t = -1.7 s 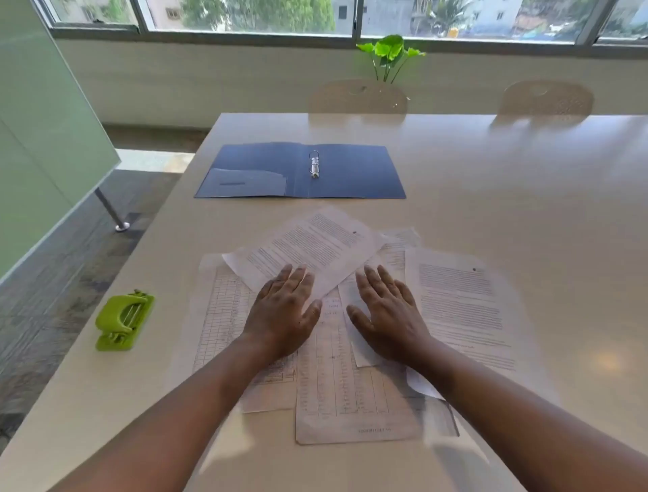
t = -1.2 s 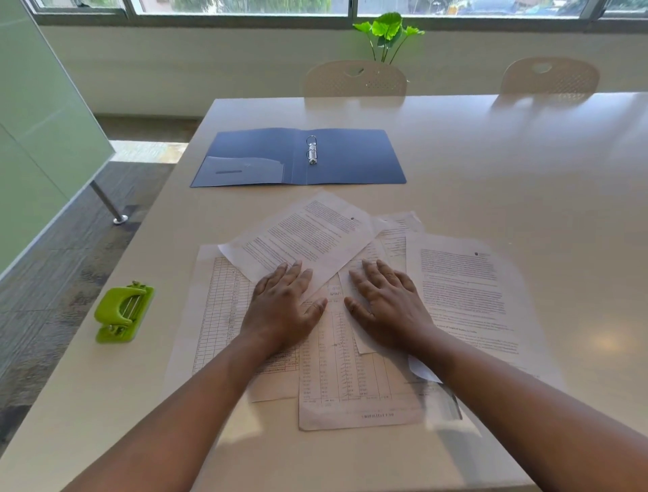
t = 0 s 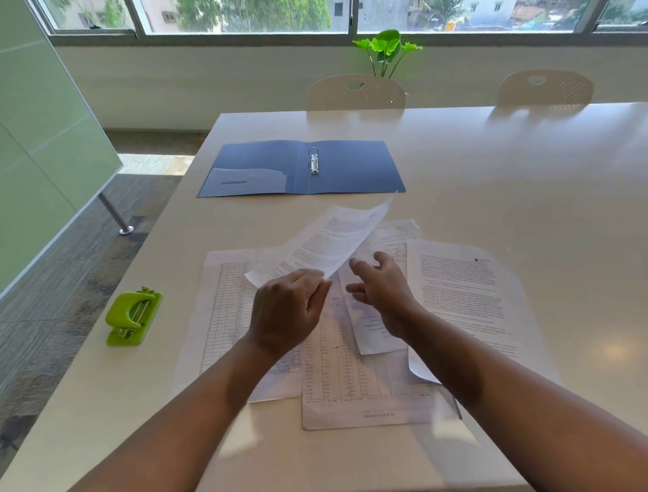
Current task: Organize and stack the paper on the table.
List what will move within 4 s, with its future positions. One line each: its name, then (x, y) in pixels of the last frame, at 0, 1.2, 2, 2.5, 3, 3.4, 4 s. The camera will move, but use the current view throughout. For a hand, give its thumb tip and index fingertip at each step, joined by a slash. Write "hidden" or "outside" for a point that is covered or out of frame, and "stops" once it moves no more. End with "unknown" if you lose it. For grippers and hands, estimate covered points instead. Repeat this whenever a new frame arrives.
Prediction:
printed text sheet: (322, 246) (359, 203) (364, 296) (362, 301) (360, 302) (359, 297) (329, 287)
printed text sheet: (468, 307) (468, 307) (468, 307) (493, 317) (495, 320) (498, 303) (474, 284)
left hand: (329, 281)/(322, 286) (298, 229)/(297, 224) (322, 275)/(329, 273) (322, 279)/(328, 278) (323, 280)/(328, 279) (320, 276)/(328, 275) (297, 270)/(304, 265)
right hand: (351, 259)/(366, 255) (388, 250)/(382, 230) (438, 281)/(442, 267) (476, 310)/(519, 291) (493, 308)/(524, 274) (520, 275)/(515, 279) (502, 263)/(499, 265)

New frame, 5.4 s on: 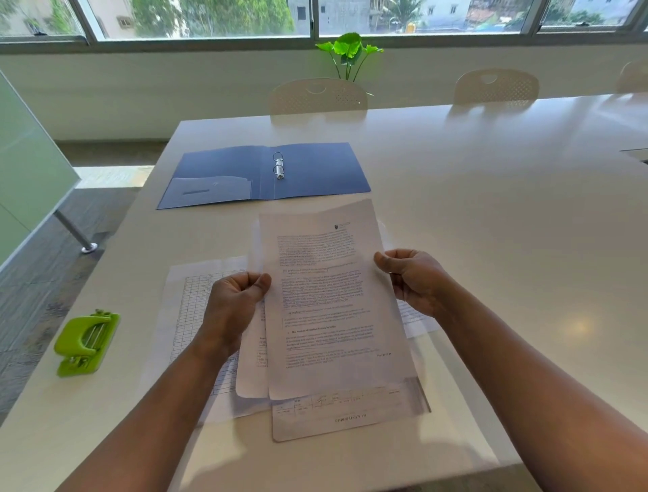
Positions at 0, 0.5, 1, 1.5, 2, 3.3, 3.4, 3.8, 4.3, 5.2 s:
printed text sheet: (329, 299) (333, 302) (318, 290) (300, 222) (305, 219) (325, 253) (339, 260) (383, 274) (382, 276) (393, 255)
two-column printed sheet: (415, 317) (415, 317) (415, 317) (415, 317) (415, 317) (415, 317) (415, 317) (415, 317) (330, 268) (310, 273)
left hand: (266, 276)/(275, 283) (278, 279)/(256, 264) (277, 275)/(276, 260) (238, 218)/(242, 211) (234, 214)/(249, 210) (281, 268)/(289, 263) (289, 280)/(290, 275) (304, 271)/(302, 270) (312, 273)/(321, 277) (277, 257)/(246, 231)
right hand: (372, 258)/(378, 266) (364, 258)/(382, 268) (355, 253)/(377, 242) (363, 222)/(359, 215) (350, 236)/(347, 223) (358, 248)/(354, 252) (373, 257)/(370, 257) (409, 274)/(407, 273) (407, 275)/(409, 274) (417, 266)/(415, 258)

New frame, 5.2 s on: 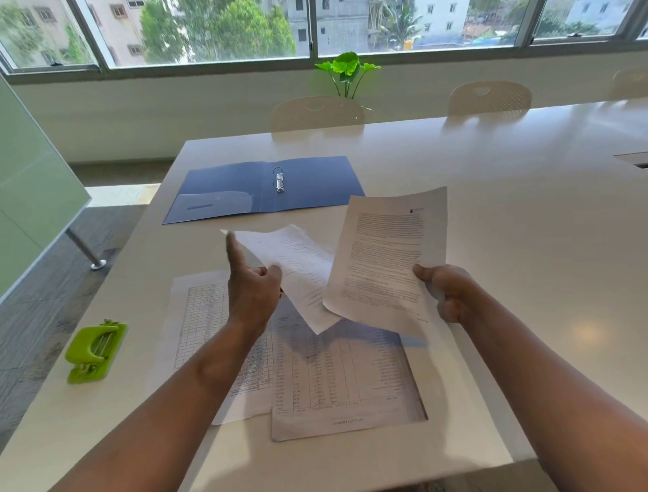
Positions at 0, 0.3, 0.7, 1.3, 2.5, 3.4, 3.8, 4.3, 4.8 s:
printed text sheet: (388, 262) (391, 259) (390, 255) (366, 257) hidden hidden hidden hidden hidden
two-column printed sheet: (294, 272) (280, 269) (283, 269) (295, 256) (310, 273) (302, 235) (303, 238) (304, 236) (308, 236)
left hand: (275, 265)/(246, 241) (263, 276)/(251, 251) (258, 274)/(245, 275) (299, 269)/(287, 285) (270, 255)/(231, 231) (254, 225)/(251, 216) (233, 218)/(258, 215) (269, 231)/(265, 223) (286, 256)/(278, 240)
right hand: (411, 272)/(409, 264) (412, 269)/(411, 262) (411, 264)/(415, 261) (384, 267)/(382, 258) (357, 256)/(345, 253) (343, 236)/(338, 225) (334, 243)/(333, 226) (335, 254)/(334, 236) (337, 261)/(335, 243)

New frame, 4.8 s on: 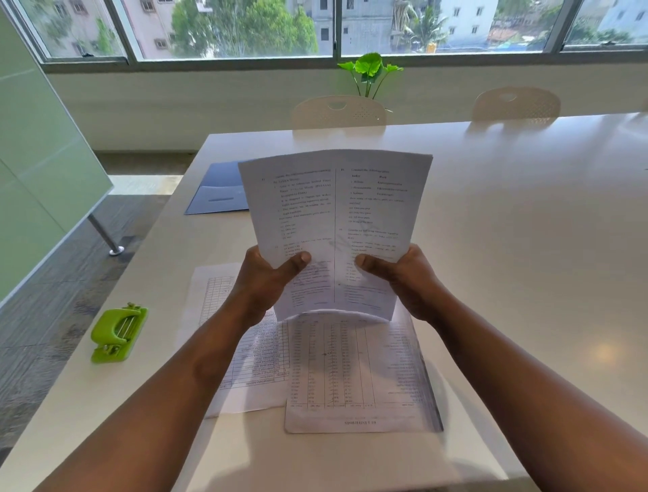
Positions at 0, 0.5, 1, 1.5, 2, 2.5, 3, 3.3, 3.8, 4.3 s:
two-column printed sheet: (336, 233) (335, 232) (337, 235) (375, 289) (370, 299) (387, 276) (383, 261) (391, 260) (385, 262) (417, 217)
table sheet with handwritten notes: (356, 365) (356, 365) (356, 365) (356, 365) (359, 379) (312, 284) (273, 257) (260, 237) (273, 226) (340, 232)
left hand: (310, 252)/(302, 235) (312, 252)/(301, 236) (307, 250)/(302, 242) (303, 304)/(292, 278) (308, 304)/(292, 284) (275, 270)/(259, 260) (254, 264)/(244, 260) (243, 240)/(230, 233) (296, 248)/(294, 242) (325, 277)/(318, 270)
right hand: (359, 261)/(358, 242) (356, 262)/(355, 247) (366, 248)/(363, 243) (401, 284)/(401, 281) (397, 287)/(399, 290) (412, 282)/(411, 275) (404, 271)/(406, 265) (413, 272)/(416, 262) (385, 277)/(388, 264) (382, 271)/(385, 253)

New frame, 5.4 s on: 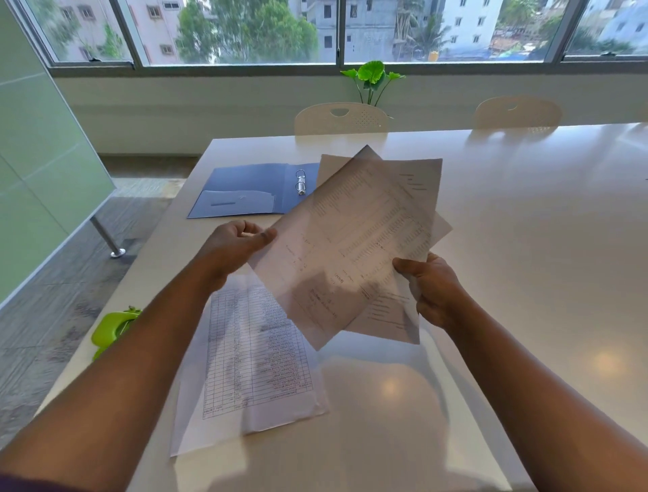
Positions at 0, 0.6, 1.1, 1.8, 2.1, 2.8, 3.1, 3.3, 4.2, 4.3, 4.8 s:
table sheet with handwritten notes: (346, 246) (335, 256) (360, 246) (369, 231) (375, 232) (380, 230) (361, 234) (347, 254) (366, 268) (370, 269) (367, 277)
printed grid table sheet: (248, 350) (248, 350) (248, 350) (248, 350) (248, 350) (248, 350) (248, 350) (248, 350) (290, 321) (286, 322) (282, 336)
left hand: (277, 229)/(264, 234) (294, 218)/(289, 226) (299, 228)/(297, 235) (321, 221)/(313, 211) (325, 220)/(322, 212) (333, 244)/(334, 238) (318, 239)/(317, 236) (299, 251)/(287, 240) (294, 306)/(264, 299) (296, 304)/(262, 305) (292, 301)/(250, 303)
right hand: (393, 269)/(392, 254) (394, 264)/(391, 251) (388, 263)/(385, 247) (395, 242)/(392, 227) (396, 244)/(395, 226) (393, 255)/(395, 233) (388, 240)/(382, 233) (371, 250)/(367, 245) (388, 266)/(390, 259) (391, 267)/(394, 259) (386, 275)/(390, 267)

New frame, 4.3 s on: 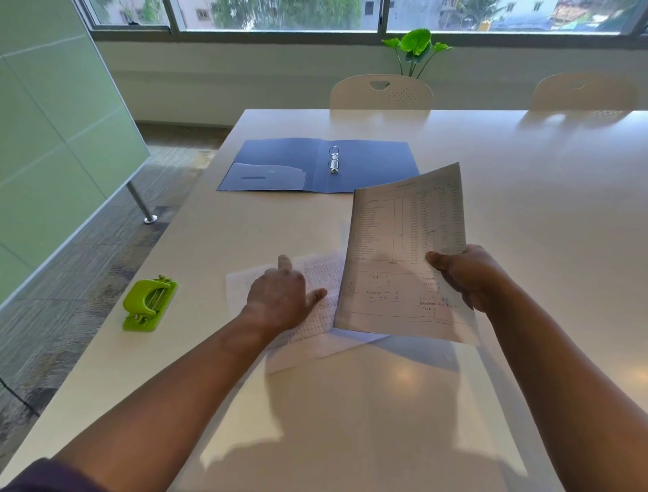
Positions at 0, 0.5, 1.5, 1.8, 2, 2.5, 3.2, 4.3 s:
table sheet with handwritten notes: (405, 259) (401, 267) (382, 285) (383, 283) (385, 281) (393, 280) (432, 215) hidden
printed grid table sheet: (316, 309) (311, 323) (298, 323) (292, 300) (285, 271) (289, 216) (340, 263) (375, 231)
left hand: (324, 289)/(288, 286) (320, 285)/(277, 283) (307, 287)/(273, 266) (290, 259)/(289, 253) (281, 229)/(282, 221) (270, 173)/(279, 166) (301, 223)/(295, 219) (332, 212)/(319, 194)
right hand: (429, 259)/(433, 250) (423, 267)/(428, 259) (403, 277)/(406, 276) (404, 277)/(408, 275) (406, 275)/(411, 274) (411, 276)/(415, 266) (432, 234)/(398, 238) (404, 240)/(399, 222)

